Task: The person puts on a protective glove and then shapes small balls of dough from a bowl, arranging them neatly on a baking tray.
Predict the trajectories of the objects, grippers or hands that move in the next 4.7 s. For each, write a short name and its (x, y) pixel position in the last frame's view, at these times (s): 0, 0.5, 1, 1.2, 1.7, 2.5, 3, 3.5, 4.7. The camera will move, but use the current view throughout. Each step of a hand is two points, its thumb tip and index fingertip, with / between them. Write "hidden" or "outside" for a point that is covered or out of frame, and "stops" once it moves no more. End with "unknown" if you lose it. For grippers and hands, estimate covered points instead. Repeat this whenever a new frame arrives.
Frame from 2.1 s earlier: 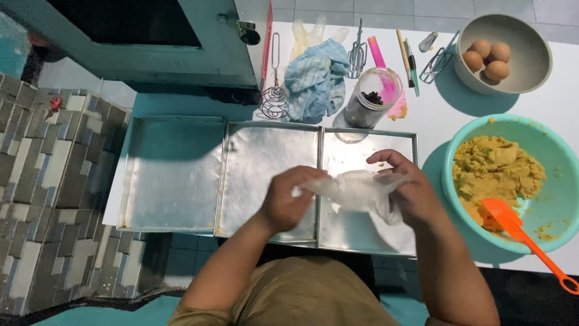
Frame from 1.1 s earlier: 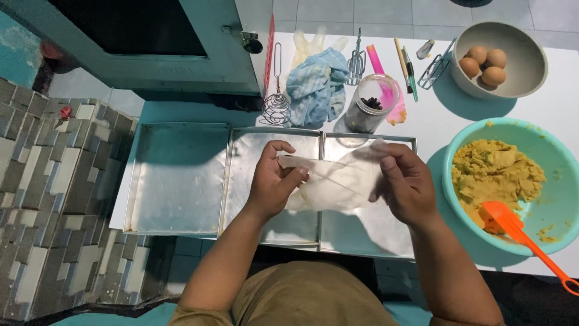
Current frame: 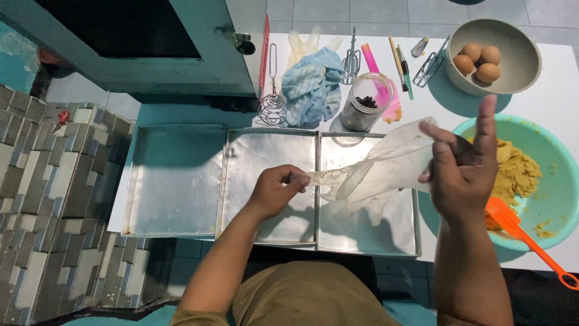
clear plastic glove: (380, 168) (363, 175) (345, 175) (344, 168) (328, 166) (301, 156) (302, 160) (276, 169) (283, 166)
left hand: (307, 179)/(307, 180) (337, 182)/(335, 177) (317, 167)/(317, 159) (308, 153)/(312, 158) (299, 140)/(301, 153) (298, 203)/(305, 167) (302, 206)/(317, 184) (285, 181)/(258, 150) (269, 169)/(273, 131)
right hand: (441, 141)/(493, 102) (394, 168)/(409, 120) (392, 157)/(403, 122) (413, 160)/(413, 121) (354, 160)/(348, 154) (314, 173)/(302, 157) (305, 175)/(298, 166) (293, 199)/(297, 205) (289, 212)/(299, 216)

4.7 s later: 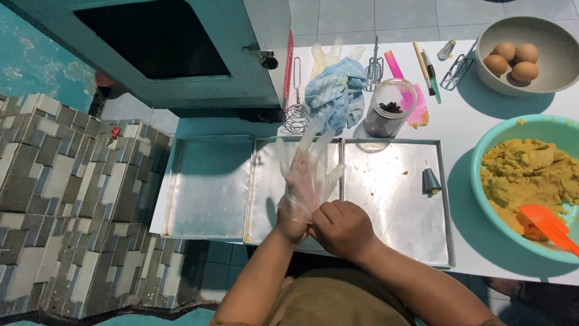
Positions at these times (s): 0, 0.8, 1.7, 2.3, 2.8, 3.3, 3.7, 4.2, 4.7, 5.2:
clear plastic glove: (306, 174) (303, 169) (288, 148) (289, 147) (283, 167) (299, 174) (296, 171) (305, 166) (316, 155) (314, 160)
left hand: (291, 176)/(295, 140) (284, 188)/(294, 141) (336, 155)/(302, 122) (339, 155)/(308, 123) (274, 146)/(264, 98) (266, 165)/(296, 127) (264, 144)/(288, 105) (280, 131)/(310, 119) (347, 150)/(340, 129) (344, 156)/(337, 125)
right hand: (312, 218)/(322, 222) (330, 201)/(335, 201) (312, 204)/(308, 202) (319, 192)/(321, 188) (305, 220)/(308, 211) (316, 209)/(326, 197) (315, 215)/(322, 214) (306, 219)/(317, 217) (319, 202)/(318, 195) (306, 218)/(305, 211)

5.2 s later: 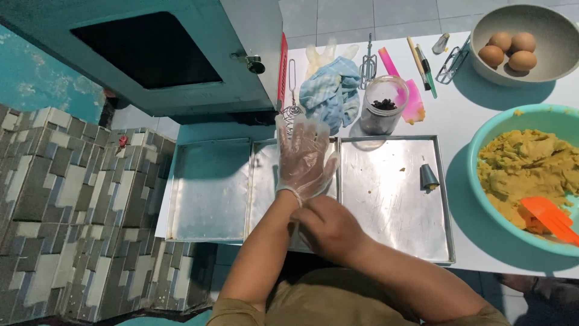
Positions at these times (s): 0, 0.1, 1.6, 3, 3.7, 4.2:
clear plastic glove: (305, 161) (304, 160) (316, 153) (297, 233) (321, 229) (325, 228)
left hand: (336, 156)/(327, 125) (337, 160)/(327, 130) (333, 156)/(340, 133) (330, 215)/(326, 200) (349, 208)/(336, 214) (337, 212)/(335, 223)
right hand: (298, 219)/(297, 212) (302, 206)/(303, 197) (297, 191)/(295, 187) (421, 191)/(422, 174) (403, 179)/(398, 180) (431, 189)/(423, 175)

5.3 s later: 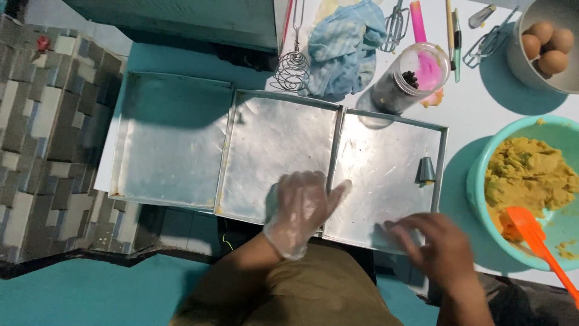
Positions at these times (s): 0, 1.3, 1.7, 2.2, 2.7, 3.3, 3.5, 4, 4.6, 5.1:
clear plastic glove: (300, 211) (198, 186) (264, 211) (330, 224) (355, 207) (355, 202) (357, 200) (344, 203) (336, 213) (331, 214)
large metal piping nozzle: (426, 171) (426, 171) (426, 171) (420, 167) (374, 190) (379, 178) (379, 177) (370, 176) (365, 193) (363, 192)
small piece of yellow dough: hidden hidden hidden hidden hidden hidden (464, 201) (376, 186) (364, 205) (362, 204)
left hand: (340, 178)/(316, 178) (238, 162)/(214, 160) (299, 188)/(282, 172) (370, 195)/(368, 193) (374, 166)/(379, 176) (370, 158)/(384, 160) (372, 155)/(383, 162) (366, 162)/(372, 170) (367, 172)/(374, 184) (367, 168)/(372, 181)
right hand: (399, 234)/(404, 221) (451, 217)/(456, 206) (503, 184)/(502, 177) (427, 180)/(425, 166) (447, 201)/(464, 182) (528, 189)/(545, 173) (458, 202)/(477, 193) (375, 194)/(371, 186) (359, 213)/(368, 196) (368, 225)/(366, 204)

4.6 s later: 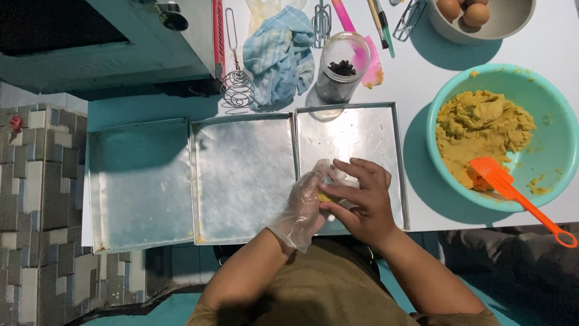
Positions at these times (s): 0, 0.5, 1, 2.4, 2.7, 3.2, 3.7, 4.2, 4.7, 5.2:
clear plastic glove: (303, 210) (295, 212) (297, 213) (310, 214) (314, 216) (284, 201) (298, 196) (310, 170) (311, 165) (310, 160)
small piece of yellow dough: (324, 196) (320, 195) (318, 197) (329, 196) (333, 197) (295, 182) (310, 180) (329, 159) (331, 152) (329, 146)
left hand: (321, 164)/(332, 173) (317, 161)/(325, 172) (313, 163)/(326, 171) (323, 172)/(337, 168) (332, 174)/(339, 176) (291, 151)/(304, 160) (303, 149)/(321, 155) (333, 120)/(340, 134) (343, 115)/(348, 130) (335, 111)/(345, 125)
right hand: (319, 204)/(322, 186) (329, 214)/(321, 195) (341, 215)/(329, 195) (349, 215)/(333, 191) (355, 217)/(341, 194) (342, 243)/(340, 232) (342, 244)/(341, 233) (330, 157)/(330, 150) (335, 152)/(339, 127) (332, 150)/(333, 124)

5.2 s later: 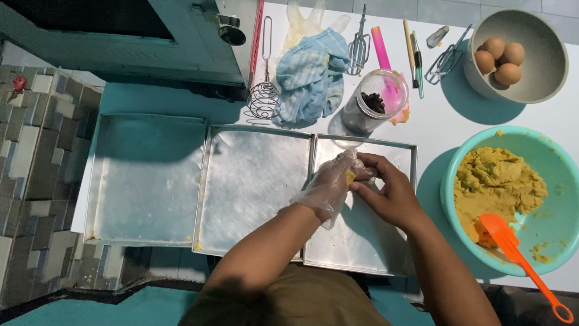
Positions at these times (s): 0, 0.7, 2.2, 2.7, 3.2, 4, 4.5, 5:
small piece of yellow dough: (350, 178) (349, 172) (348, 167) (343, 167) (344, 179) (347, 177) (346, 180) (344, 173)
left hand: (365, 146)/(370, 159) (350, 144)/(359, 156) (349, 155)/(354, 164) (348, 143)/(351, 157) (344, 145)/(352, 156) (356, 141)/(359, 152) (356, 146)/(356, 156) (346, 139)/(353, 149)
right hand: (353, 183)/(358, 157) (346, 175)/(347, 157) (346, 168)/(349, 153) (344, 171)/(343, 154) (341, 167)/(345, 155) (347, 173)/(351, 155) (345, 169)/(351, 167) (348, 191)/(356, 144)

